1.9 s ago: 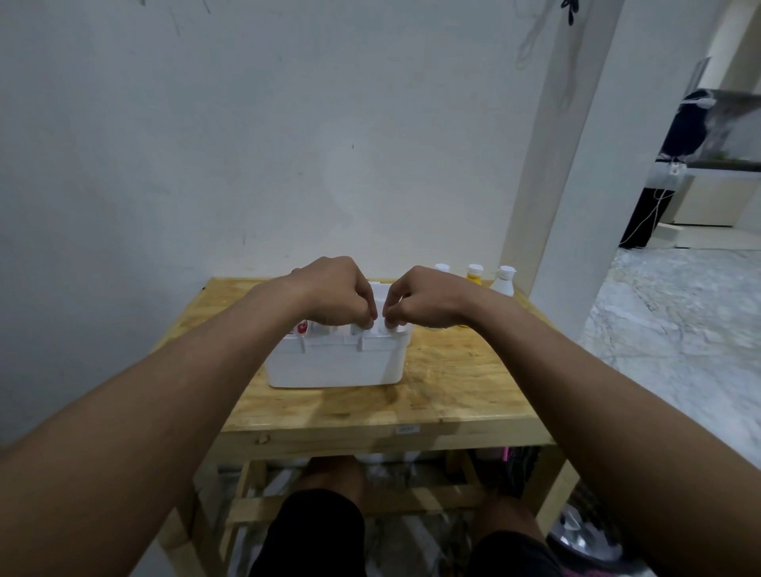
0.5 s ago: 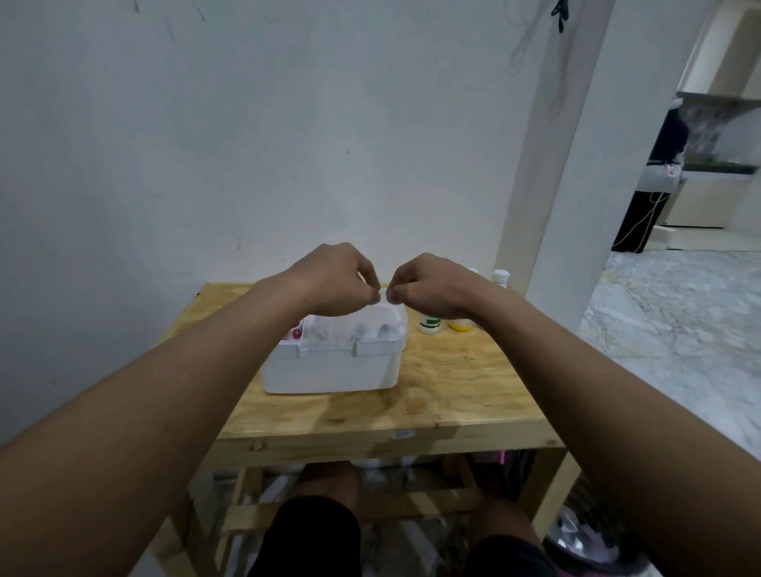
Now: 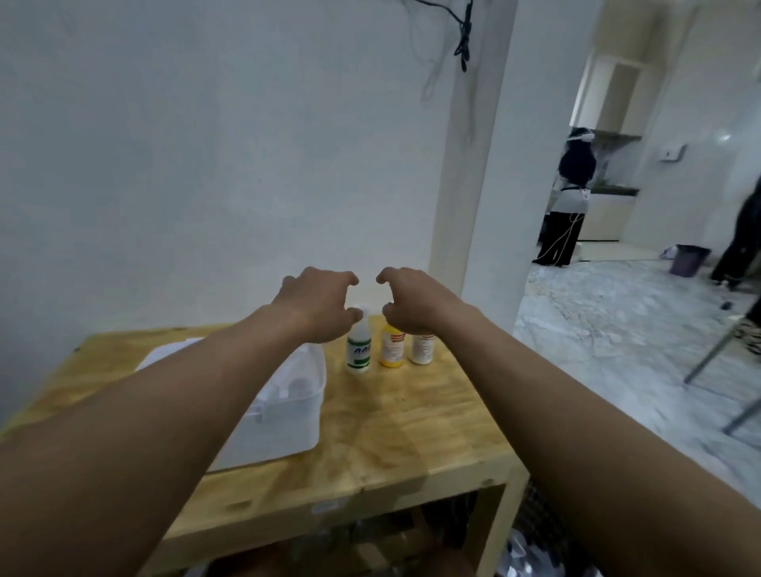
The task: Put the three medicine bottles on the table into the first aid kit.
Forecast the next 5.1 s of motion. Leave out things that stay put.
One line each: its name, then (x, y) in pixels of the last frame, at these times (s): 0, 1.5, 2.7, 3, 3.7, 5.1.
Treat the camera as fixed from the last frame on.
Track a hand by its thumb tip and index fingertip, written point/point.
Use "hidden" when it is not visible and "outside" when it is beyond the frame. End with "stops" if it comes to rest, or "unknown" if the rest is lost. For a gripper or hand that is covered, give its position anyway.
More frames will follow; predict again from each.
white bottle with green label: (359, 345) (277, 309) (258, 368) (259, 371) (252, 363) (252, 363)
yellow medicine bottle: (392, 343) (342, 286) (293, 354) stops
white bottle with red label: (422, 345) (422, 345) (422, 345) (422, 345) (422, 345) (379, 316)
left hand: (364, 306)/(356, 274) (281, 260)/(280, 247) (267, 332)/(266, 316) (269, 334)/(267, 315) (251, 325)/(249, 313) (261, 416)/(235, 370)
right hand: (390, 304)/(380, 275) (350, 246)/(345, 237) (289, 327)/(286, 312) (292, 339)/(291, 323) (311, 318)/(310, 302) (376, 282)/(381, 269)

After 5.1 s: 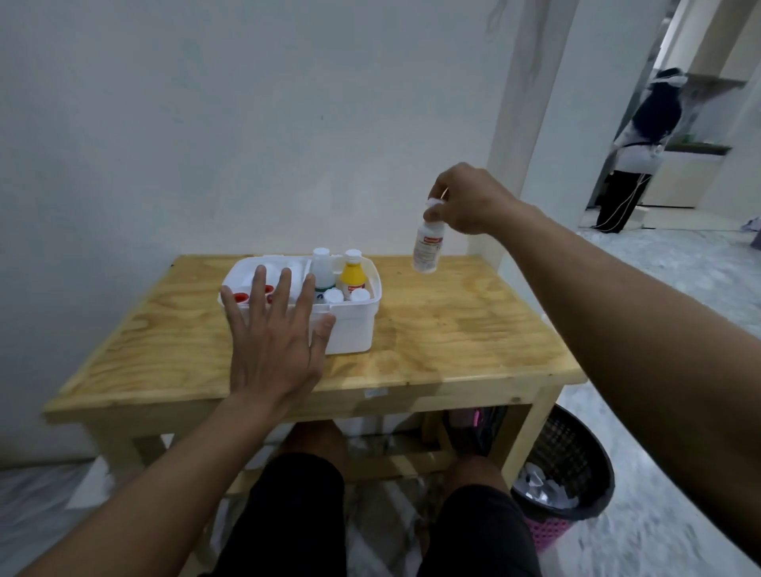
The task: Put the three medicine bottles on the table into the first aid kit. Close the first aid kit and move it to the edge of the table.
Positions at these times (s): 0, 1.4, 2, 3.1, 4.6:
clear kit lid with red handle and latch: hidden hidden hidden (307, 212) (299, 261)
white bottle with red label: (429, 240) (338, 287) (339, 289) (339, 289) hidden
left hand: (327, 313)/(305, 279) (320, 312)/(304, 277) (277, 219)/(261, 208) (242, 191)/(242, 220) (219, 240)/(235, 258)
right hand: (428, 212)/(432, 201) (335, 270)/(335, 269) (345, 209)/(365, 230) (363, 182)/(371, 212) (333, 277)/(367, 235)

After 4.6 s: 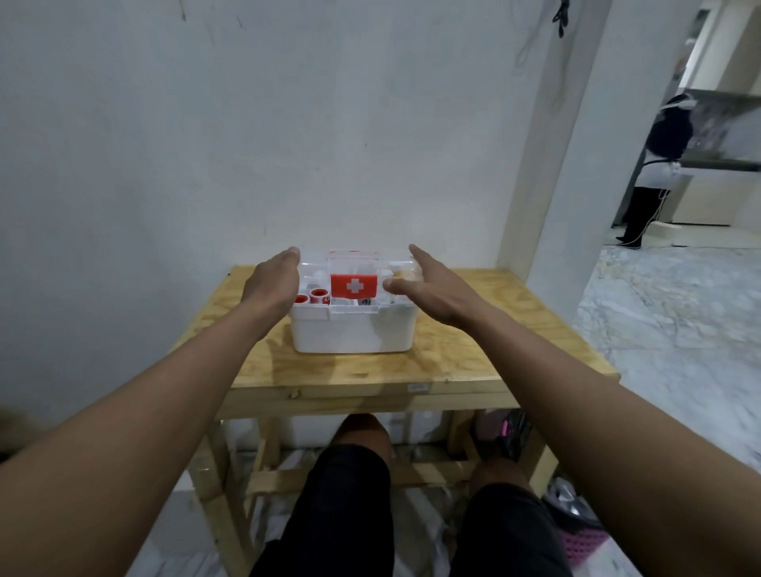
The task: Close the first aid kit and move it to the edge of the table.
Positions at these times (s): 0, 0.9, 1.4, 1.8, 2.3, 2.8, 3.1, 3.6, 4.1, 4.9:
white first aid kit box: (354, 316) (354, 316) (354, 316) (354, 316) (354, 316) (354, 316) (354, 316) (354, 316) (354, 317) (384, 275)
clear kit lid with red handle and latch: (354, 268) (354, 269) (356, 277) (355, 278) (354, 279) (353, 280) (353, 279) (354, 279) (355, 277) (384, 244)
left hand: (290, 249)/(299, 265) (291, 248)/(295, 249) (314, 264)/(306, 253) (334, 280)/(319, 257) (358, 324)/(319, 261) (359, 320)/(322, 266) (357, 315)/(323, 267) (354, 318)/(322, 269) (340, 330)/(294, 261) (376, 283)/(337, 232)
right hand: (386, 281)/(412, 246) (376, 289)/(403, 247) (378, 305)/(404, 254) (388, 288)/(404, 251) (390, 315)/(404, 255) (382, 320)/(404, 259) (369, 308)/(404, 261) (368, 315)/(404, 263) (387, 333)/(420, 265) (410, 285)/(433, 232)

